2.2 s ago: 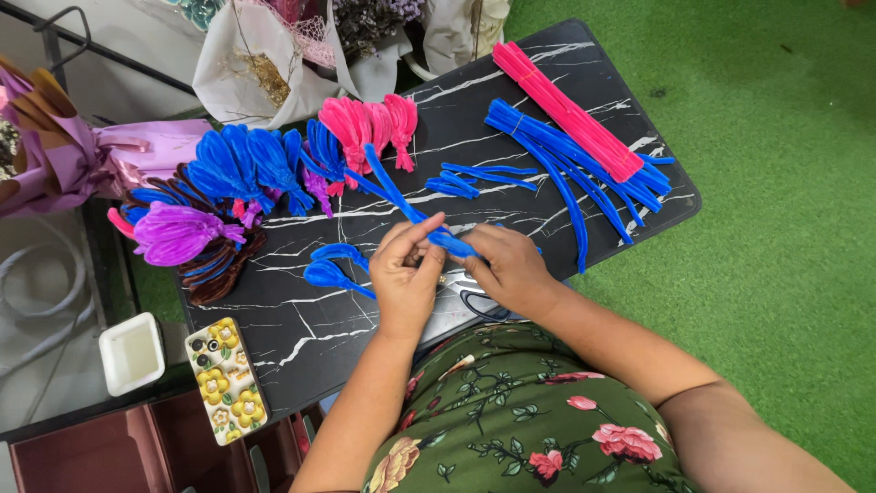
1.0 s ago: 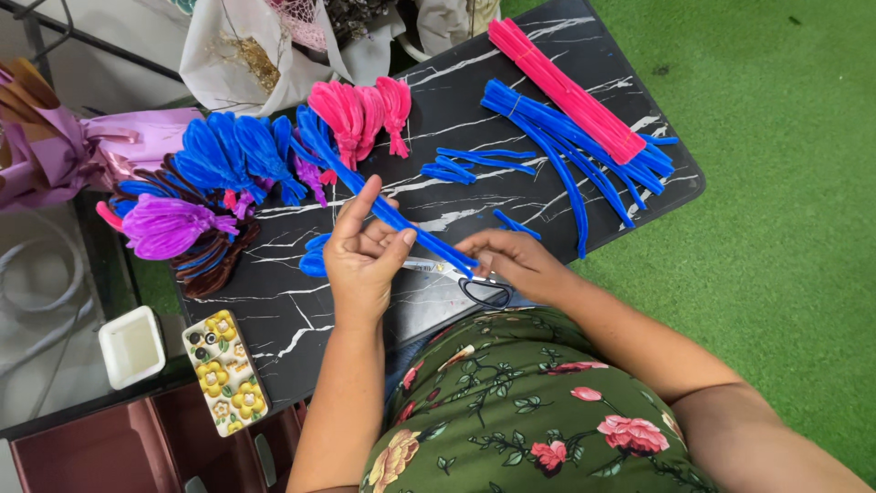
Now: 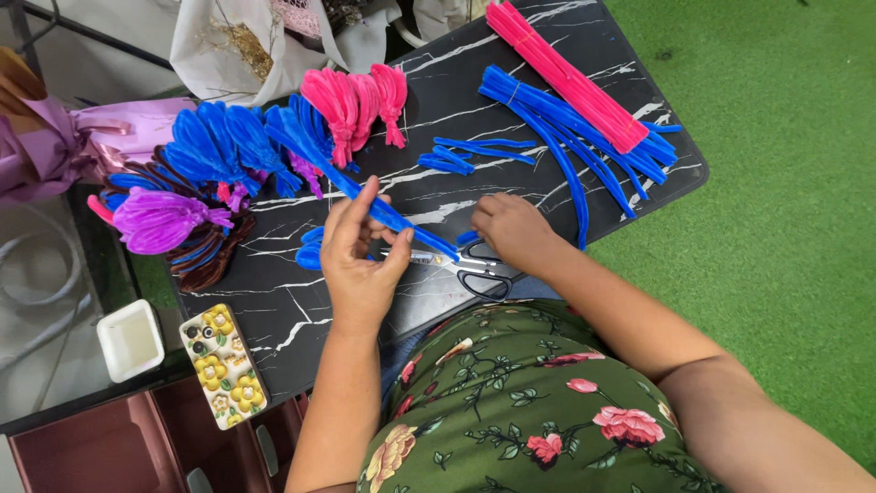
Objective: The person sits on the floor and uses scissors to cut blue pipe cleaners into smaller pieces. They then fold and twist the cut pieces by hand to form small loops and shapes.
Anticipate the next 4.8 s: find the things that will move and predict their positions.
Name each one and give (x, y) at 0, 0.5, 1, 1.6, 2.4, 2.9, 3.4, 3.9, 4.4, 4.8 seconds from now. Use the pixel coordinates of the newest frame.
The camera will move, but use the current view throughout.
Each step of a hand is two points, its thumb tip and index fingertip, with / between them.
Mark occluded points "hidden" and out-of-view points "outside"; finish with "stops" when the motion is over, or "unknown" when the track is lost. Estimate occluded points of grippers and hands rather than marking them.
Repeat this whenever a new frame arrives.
long blue pipe cleaner bunch: (372, 205) (388, 203) (406, 201) (408, 201) (404, 198) (404, 201) (410, 209) (412, 212) (398, 217) (407, 202)
short blue pipe cleaner piece: (468, 237) (464, 203) (462, 218) (431, 233) (441, 234) hidden hidden hidden hidden hidden
left hand: (409, 229)/(367, 182) (427, 232)/(393, 182) (440, 243)/(415, 189) (444, 241)/(424, 189) (430, 231)/(412, 182) (439, 232)/(408, 183) (443, 246)/(412, 190) (443, 252)/(412, 190) (427, 240)/(396, 196) (416, 238)/(354, 191)
right hand: (475, 230)/(478, 225) (472, 206)/(456, 171) (471, 211)/(468, 175) (447, 241)/(434, 229) (447, 236)/(448, 225) (451, 250)/(450, 244) (462, 230)/(457, 253) (457, 235)/(451, 248) (459, 237)/(460, 256) (464, 234)/(459, 251)

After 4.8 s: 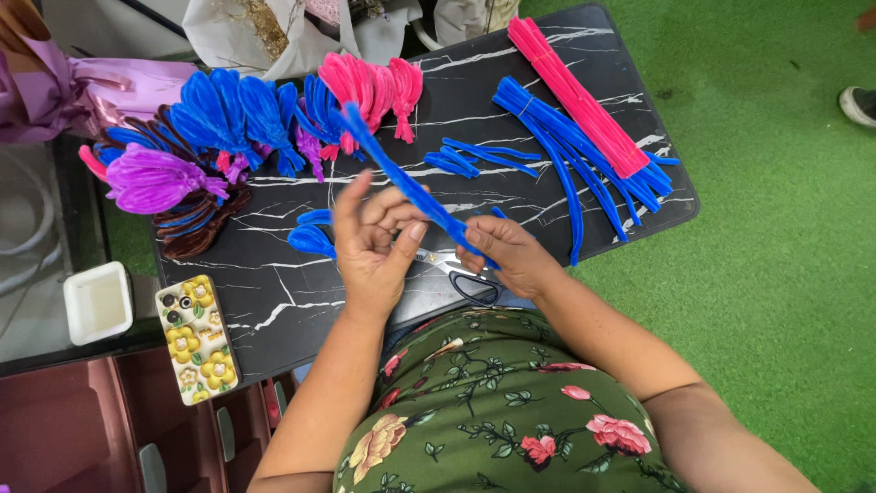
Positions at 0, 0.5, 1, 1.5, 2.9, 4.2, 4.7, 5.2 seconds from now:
long blue pipe cleaner bunch: (413, 192) (420, 205) (404, 208) (400, 200) (452, 210) (478, 219) (480, 218) (488, 215)
short blue pipe cleaner piece: (498, 214) (498, 214) (498, 214) (490, 213) (486, 246) hidden hidden hidden
left hand: (421, 226)/(366, 170) (449, 244)/(461, 221) (428, 234)/(438, 227) (419, 232)/(425, 222) (458, 260)/(461, 247) (466, 263)/(475, 260) (463, 252)/(471, 257) (457, 250)/(462, 262)
right hand: (465, 230)/(458, 247) (462, 242)/(457, 262) (453, 248)/(444, 242) (500, 222)/(494, 208) (468, 227)/(487, 214) (461, 244)/(458, 240) (465, 234)/(463, 232) (463, 241)/(462, 234)

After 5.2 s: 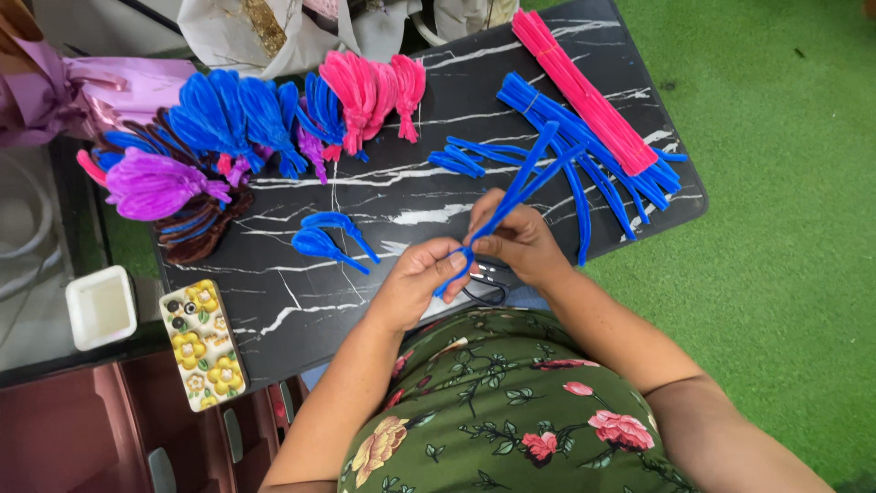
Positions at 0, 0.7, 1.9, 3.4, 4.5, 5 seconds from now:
long blue pipe cleaner bunch: (495, 219) (466, 183) (457, 232) (444, 268) (432, 239) (438, 232)
left hand: (465, 254)/(470, 266) (443, 230)/(453, 239) (449, 241)/(452, 257) (423, 282)/(434, 296) (423, 250)/(424, 270) (420, 245)/(407, 257)
right hand: (470, 245)/(470, 238) (448, 215)/(443, 217) (454, 234)/(469, 226) (437, 288)/(424, 267) (436, 223)/(412, 222) (423, 235)/(432, 231)

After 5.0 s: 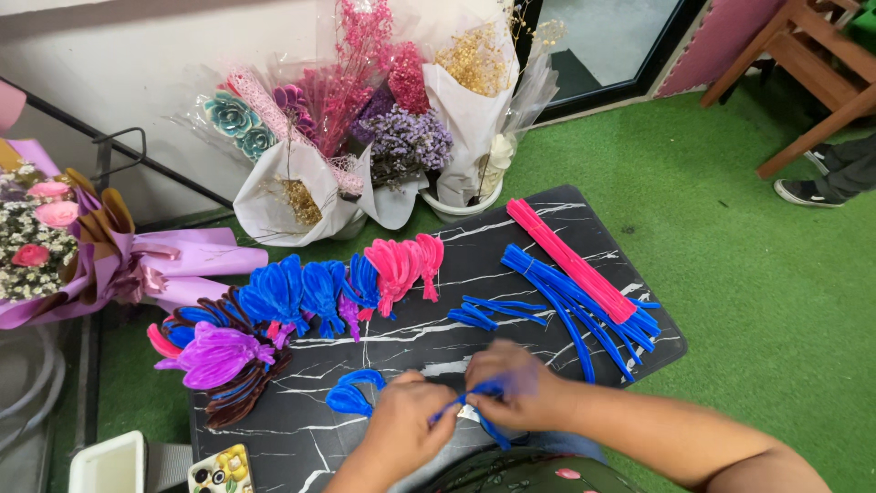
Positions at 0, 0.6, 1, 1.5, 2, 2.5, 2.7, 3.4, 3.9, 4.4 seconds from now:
long blue pipe cleaner bunch: (475, 394) (469, 391) (465, 366) (456, 365) (447, 351) (461, 367) (459, 375) (459, 365) stops
left hand: (460, 407)/(447, 418) (458, 396)/(463, 412) (465, 391)/(462, 395) (460, 378)/(466, 376) (460, 385)/(447, 344) (457, 369)/(460, 356) (454, 371)/(459, 369) (460, 364)/(469, 363) (467, 369)/(477, 334) (464, 370)/(474, 381)
right hand: (465, 399)/(470, 394) (466, 387)/(466, 383) (469, 378)/(484, 381) (465, 371)/(464, 362) (487, 336)/(480, 336) (473, 365)/(458, 359) (465, 368)/(458, 363) (463, 361)/(467, 360) (465, 361)/(467, 356) (471, 352)/(471, 350)

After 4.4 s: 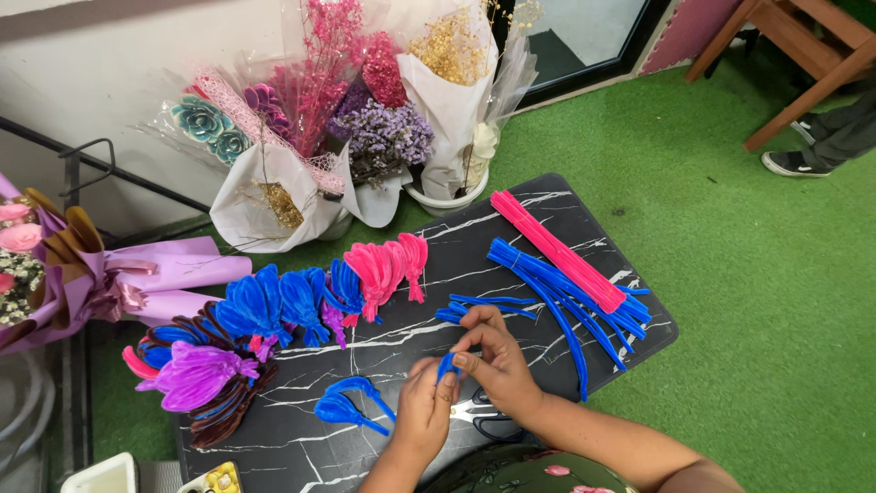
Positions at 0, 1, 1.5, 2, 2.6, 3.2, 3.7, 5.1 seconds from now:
left hand: (449, 375)/(461, 384) (447, 379)/(460, 392) (449, 381)/(462, 401) (442, 383)/(462, 401) (445, 386)/(457, 408) (447, 389)/(458, 407) (447, 385)/(456, 395) (451, 390)/(463, 395)
right hand: (456, 355)/(456, 353) (440, 361)/(424, 365) (435, 360)/(421, 369) (429, 370)/(417, 378) (438, 354)/(418, 366) (439, 350)/(421, 364) (430, 371)/(413, 376) (441, 376)/(424, 379)

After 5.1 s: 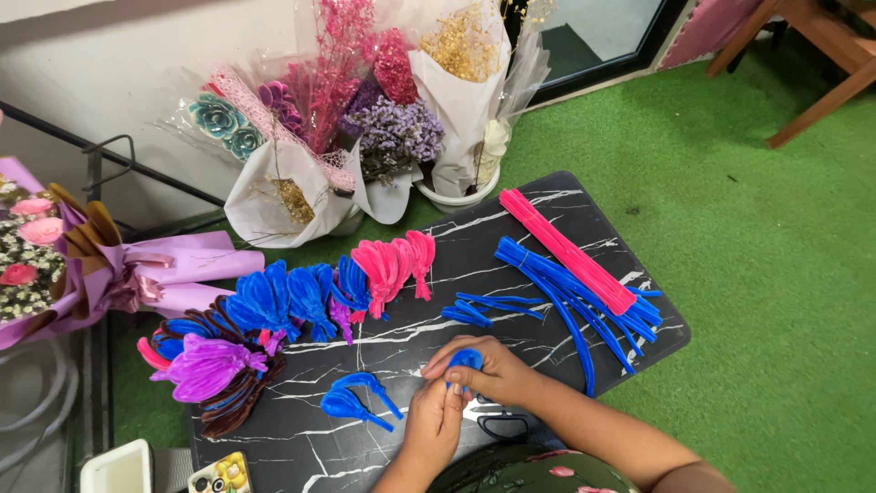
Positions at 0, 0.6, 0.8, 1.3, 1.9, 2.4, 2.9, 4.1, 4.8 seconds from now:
long blue pipe cleaner bunch: (464, 366) (462, 366) (464, 370) (467, 373) (454, 376) (449, 371) (438, 378) (433, 363) (434, 367)
left hand: (457, 386)/(468, 391) (453, 389)/(466, 402) (456, 387)/(467, 409) (461, 394)/(472, 414) (449, 397)/(462, 414) (442, 394)/(453, 419) (435, 398)/(449, 419) (427, 384)/(444, 411) (427, 382)/(435, 407)
right hand: (446, 372)/(429, 374) (446, 379)/(423, 382) (447, 377)/(432, 379) (460, 357)/(441, 365) (433, 372)/(420, 378) (426, 382)/(413, 391) (421, 365)/(407, 373) (419, 351)/(397, 369) (412, 373)/(416, 367)

